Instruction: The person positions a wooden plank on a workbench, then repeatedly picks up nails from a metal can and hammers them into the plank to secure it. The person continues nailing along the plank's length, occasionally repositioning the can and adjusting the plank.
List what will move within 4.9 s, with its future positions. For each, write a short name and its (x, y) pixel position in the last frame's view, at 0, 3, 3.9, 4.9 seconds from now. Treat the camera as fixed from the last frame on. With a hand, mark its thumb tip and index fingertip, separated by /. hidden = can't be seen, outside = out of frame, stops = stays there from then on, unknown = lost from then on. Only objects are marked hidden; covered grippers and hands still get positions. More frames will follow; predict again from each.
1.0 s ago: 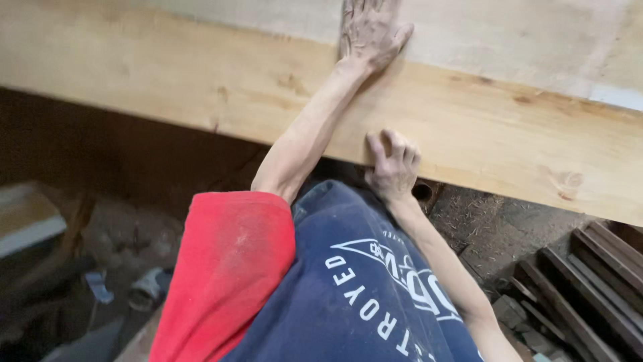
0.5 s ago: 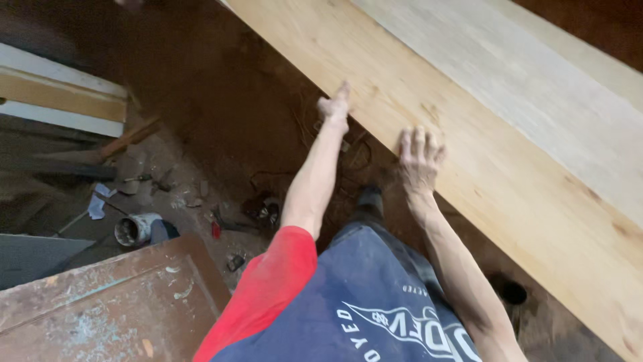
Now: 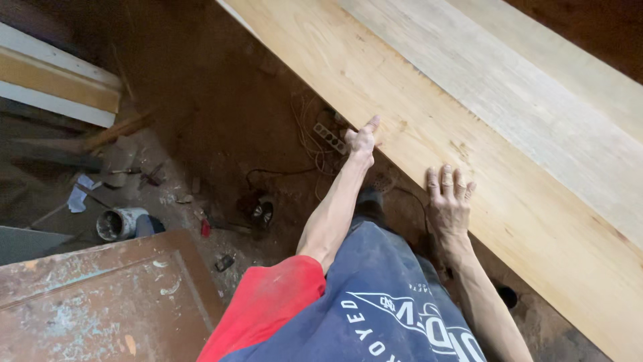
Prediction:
long wooden plank: (472, 126) (488, 107) (491, 101) (623, 136)
left hand: (378, 116)/(363, 121) (422, 95)/(371, 115) (418, 94)/(369, 108) (491, 115)/(499, 80)
right hand: (436, 190)/(432, 172) (613, 69)/(641, 77) (608, 54)/(638, 65) (535, 151)/(567, 155)

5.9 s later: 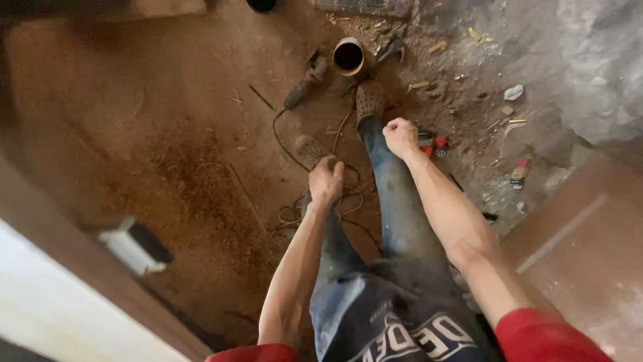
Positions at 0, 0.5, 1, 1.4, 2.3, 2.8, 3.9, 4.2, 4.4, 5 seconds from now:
metal can of nails: (349, 56) (349, 56) (342, 82) (334, 181) outside (1, 320) outside stops
claw hammer: (377, 60) (377, 60) (397, 73) (427, 134) outside outside outside outside outside outside
left hand: (340, 161)/(333, 155) (347, 71)/(329, 63) (333, 90)/(327, 86) (314, 206)/(305, 179) (42, 336)/(21, 321) (51, 285)/(4, 327) (60, 306)/(55, 313) (50, 329)/(45, 326) (6, 350)/outside outside
right hand: (384, 126)/(386, 125) (383, 67)/(386, 71) (396, 56)/(404, 56) (409, 125)/(412, 98) outside (42, 278)/(47, 270) outside outside outside outside

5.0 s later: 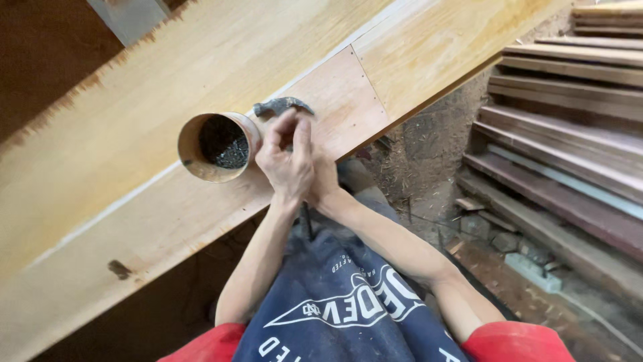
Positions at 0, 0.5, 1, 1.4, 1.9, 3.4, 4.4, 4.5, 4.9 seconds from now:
claw hammer: (293, 151) (467, 93) (445, 55) (433, 33) (435, 7) outside (412, 62) (419, 58) (368, 110)
left hand: (303, 124)/(294, 113) (349, 29)/(347, 37) (356, 24)/(349, 31) (353, 33)/(347, 30) (357, 31)/(343, 27) (335, 28)/(329, 13) (330, 27)/(328, 12) (330, 27)/(325, 12) (228, 131)/(226, 124)
right hand: (288, 152)/(294, 136) (451, 94)/(451, 81) (434, 52)/(428, 24) (411, 28)/(401, 4) outside outside (408, 58)/(406, 35) (415, 64)/(414, 36) (360, 112)/(362, 87)

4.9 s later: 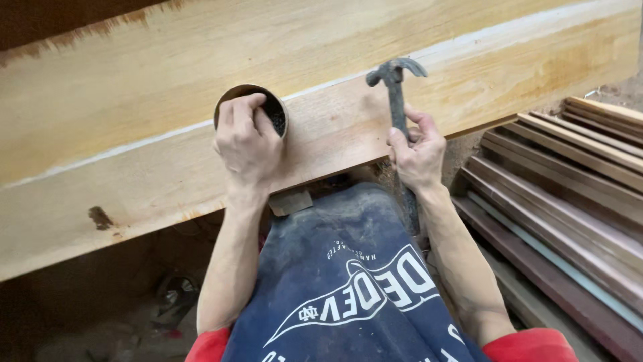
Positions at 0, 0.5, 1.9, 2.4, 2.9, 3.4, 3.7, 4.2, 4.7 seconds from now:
claw hammer: (400, 131) (355, 145) (446, 93) (445, 81) (455, 73) (453, 66) (448, 68) (439, 95) (428, 102)
left hand: (267, 111)/(266, 104) (258, 122)/(253, 120) (381, 61)/(376, 52) (381, 62)/(377, 56) (379, 62)/(362, 43) (374, 60)/(362, 41) (362, 55)/(356, 36) (363, 57)/(361, 41) (362, 60)/(360, 44)
right hand: (392, 131)/(401, 108) (349, 146)/(355, 123) (439, 96)/(443, 73) (434, 80)/(433, 59) (438, 64)/(433, 47) (443, 58)/(436, 38) (438, 52)/(432, 33) (436, 81)/(433, 67) (430, 99)/(432, 82)

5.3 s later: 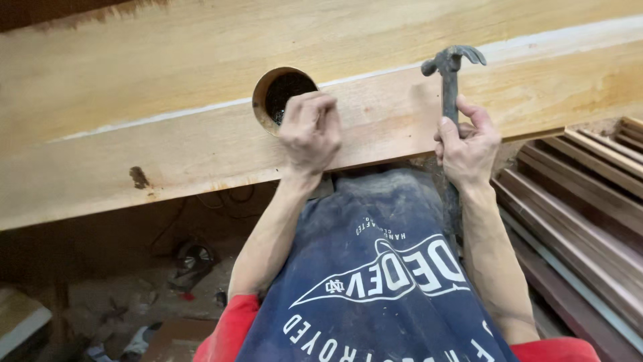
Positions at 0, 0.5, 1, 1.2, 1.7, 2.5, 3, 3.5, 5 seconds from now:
claw hammer: (451, 126) (393, 135) (422, 131) (440, 127) (527, 139) (554, 115) (570, 105) (573, 86) (627, 60)
small nail: hidden hidden hidden hidden (501, 54) (518, 30) (525, 32) hidden (529, 40)
left hand: (328, 103)/(329, 98) (289, 101)/(284, 97) (283, 86)/(276, 86) (307, 78)/(301, 85) (491, 56)/(490, 44) (503, 34)/(502, 27) (508, 34)/(514, 28) (508, 36)/(510, 15) (498, 28)/(505, 10)
right hand: (441, 121)/(452, 100) (385, 136)/(392, 115) (416, 132)/(427, 110) (432, 127)/(442, 106) (521, 135)/(535, 118) (548, 113)/(561, 99) (566, 94)/(581, 74) (568, 72)/(579, 50) (610, 28)/(609, 14)

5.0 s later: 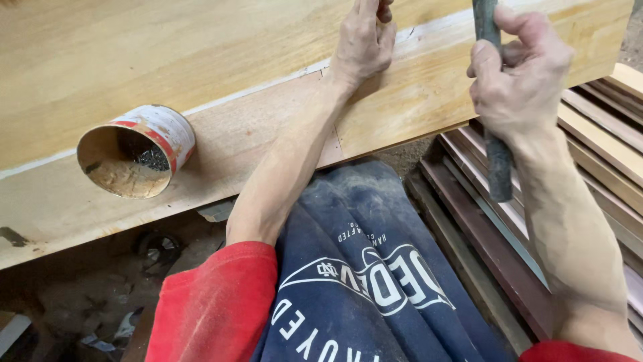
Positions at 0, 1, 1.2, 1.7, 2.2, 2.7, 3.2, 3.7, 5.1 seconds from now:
claw hammer: (492, 85) (466, 97) (438, 106) (423, 106) (363, 130) (337, 144) (266, 162) (272, 161) (353, 181)
left hand: (385, 19)/outside (388, 17)/outside (387, 11)/outside (364, 22)/(363, 3) (259, 82)/(254, 71) (209, 163)/(203, 162) (164, 129)/(161, 123) (164, 126)/(165, 127) (279, 120)/(274, 121)
right hand: (474, 48)/(475, 26) (453, 86)/(462, 67) (445, 88)/(456, 70) (422, 106)/(433, 84) (360, 122)/(367, 104) (328, 146)/(340, 123) (260, 165)/(270, 143) (265, 165)/(278, 142) (347, 175)/(368, 161)

